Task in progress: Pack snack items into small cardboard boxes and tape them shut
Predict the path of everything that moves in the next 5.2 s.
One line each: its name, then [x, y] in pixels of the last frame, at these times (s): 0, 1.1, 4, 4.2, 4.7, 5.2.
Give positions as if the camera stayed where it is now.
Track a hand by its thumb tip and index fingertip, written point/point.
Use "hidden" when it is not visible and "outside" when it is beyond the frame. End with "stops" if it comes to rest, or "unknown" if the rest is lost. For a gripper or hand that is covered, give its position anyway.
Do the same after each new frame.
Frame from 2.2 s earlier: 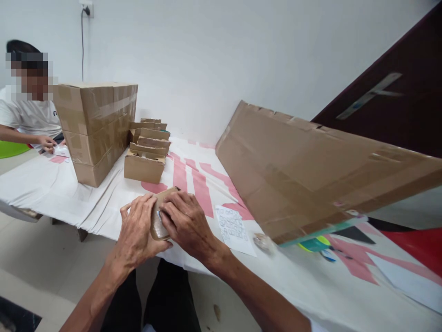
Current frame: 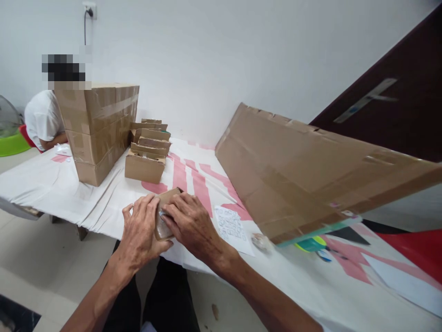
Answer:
small cardboard box with tabbed flaps: [165, 213] [165, 214] hidden [133, 215] [139, 218] [143, 221]
right hand: [164, 210]/[163, 213] [164, 209]/[162, 215] [239, 233]/[232, 233] [235, 231]/[229, 228] [172, 220]/[169, 210] [181, 232]/[174, 231]

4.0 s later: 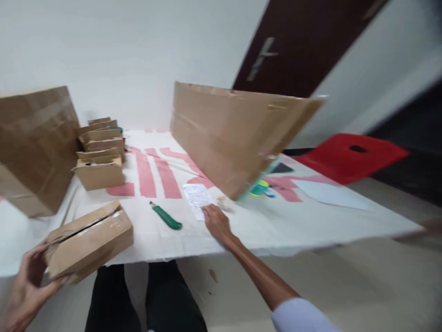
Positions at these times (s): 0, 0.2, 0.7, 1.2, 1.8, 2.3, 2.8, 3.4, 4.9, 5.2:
small cardboard box with tabbed flaps: hidden [87, 248] [87, 253] [89, 257] [92, 256] [97, 258] [96, 261] [109, 247] [103, 281] [103, 281]
yellow snack box: hidden hidden hidden [105, 251] [107, 250] [110, 252] [114, 243] [115, 197] [100, 189] [99, 189]
right hand: [205, 210]/[200, 212] [199, 211]/[195, 210] [134, 233]/[130, 223] [146, 242]/[137, 246] [149, 229]/[140, 227] [121, 249]/[113, 240] [131, 241]/[129, 235] [132, 189]/[126, 179] [109, 189]/[109, 184] [107, 188]/[108, 185]

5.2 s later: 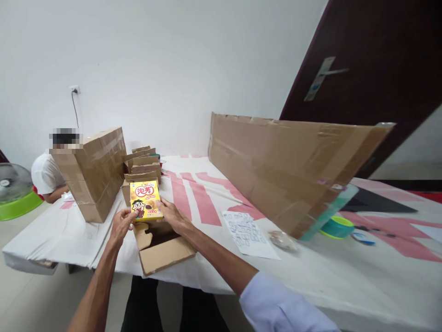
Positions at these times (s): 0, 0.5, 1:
yellow snack box: [146, 200] [145, 178] [136, 164]
left hand: [139, 211]/[135, 213] [139, 197]/[132, 190] [134, 189]/[126, 176]
right hand: [152, 200]/[151, 199] [156, 183]/[155, 168] [166, 189]/[164, 175]

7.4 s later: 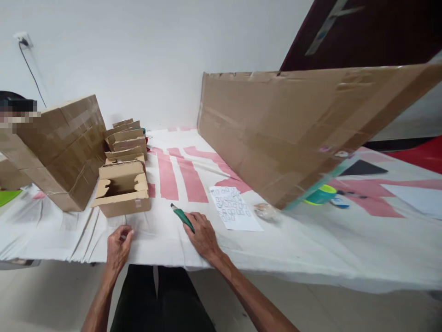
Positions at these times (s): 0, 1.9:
left hand: [133, 232]/[133, 233] [129, 265]/[133, 260]

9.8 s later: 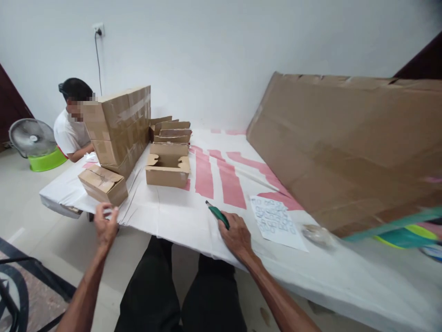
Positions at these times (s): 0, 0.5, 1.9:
small taped cardboard box: [104, 184] [102, 186] [163, 208]
left hand: [116, 208]/[112, 206] [88, 180]/[84, 182] [143, 225]/[146, 196]
right hand: [221, 221]/[218, 214] [220, 218]/[217, 211] [218, 212]/[214, 205]

